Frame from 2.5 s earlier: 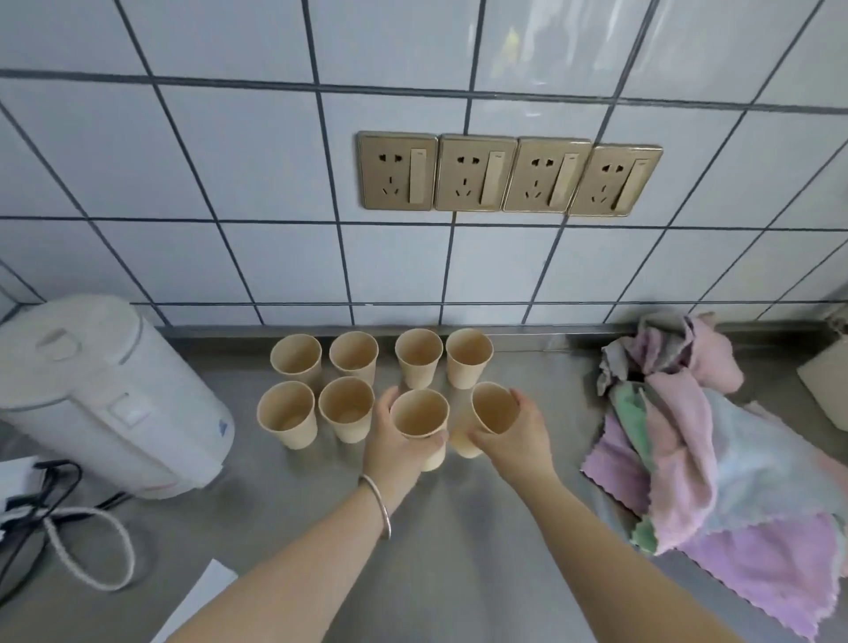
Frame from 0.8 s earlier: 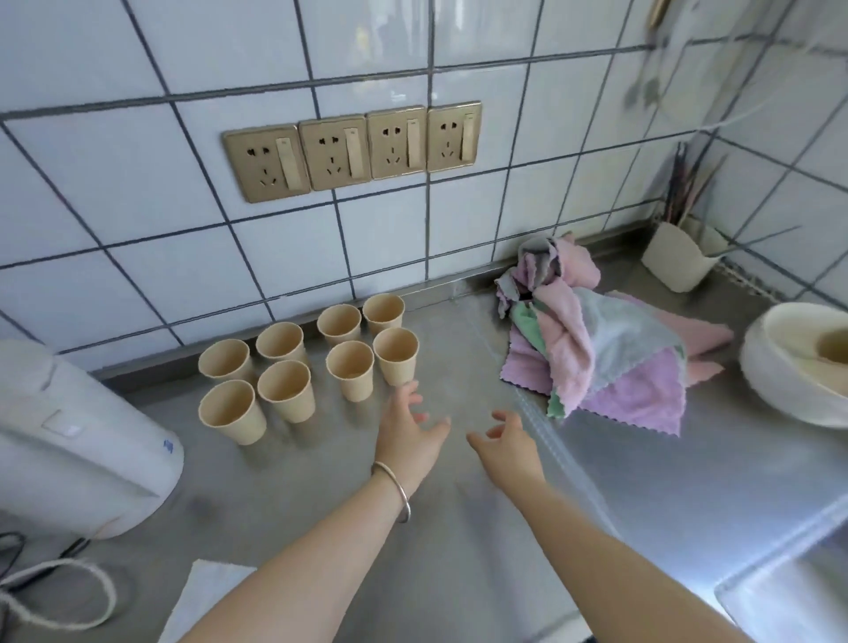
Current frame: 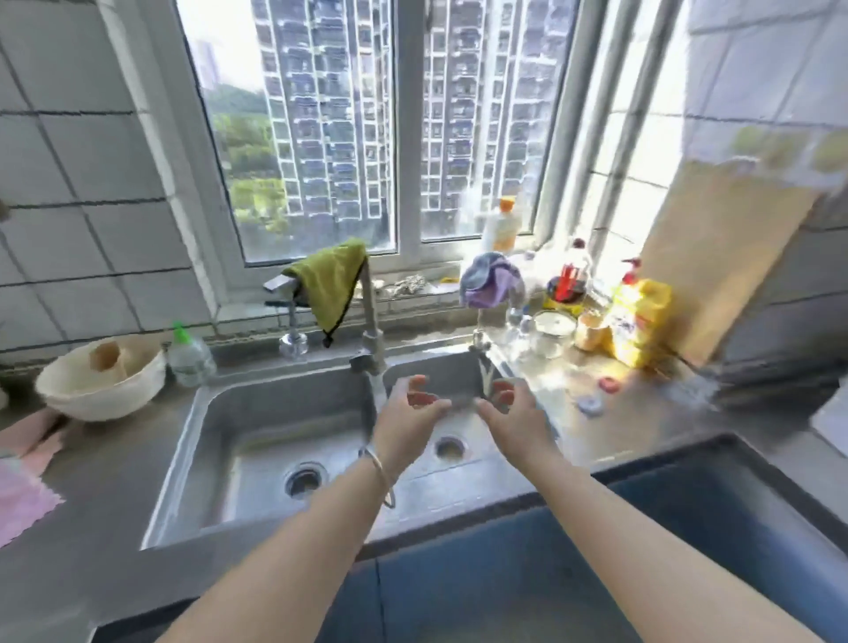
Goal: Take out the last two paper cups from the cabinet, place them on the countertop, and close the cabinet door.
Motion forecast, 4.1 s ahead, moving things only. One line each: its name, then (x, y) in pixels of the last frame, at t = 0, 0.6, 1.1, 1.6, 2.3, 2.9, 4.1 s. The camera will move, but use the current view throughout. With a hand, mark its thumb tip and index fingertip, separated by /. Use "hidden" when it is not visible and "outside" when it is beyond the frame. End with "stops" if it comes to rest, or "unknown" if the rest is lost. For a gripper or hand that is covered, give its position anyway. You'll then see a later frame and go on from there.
left hand: (450, 400)/(431, 380) outside outside outside outside outside outside
right hand: (476, 397)/(494, 382) outside outside outside outside outside outside

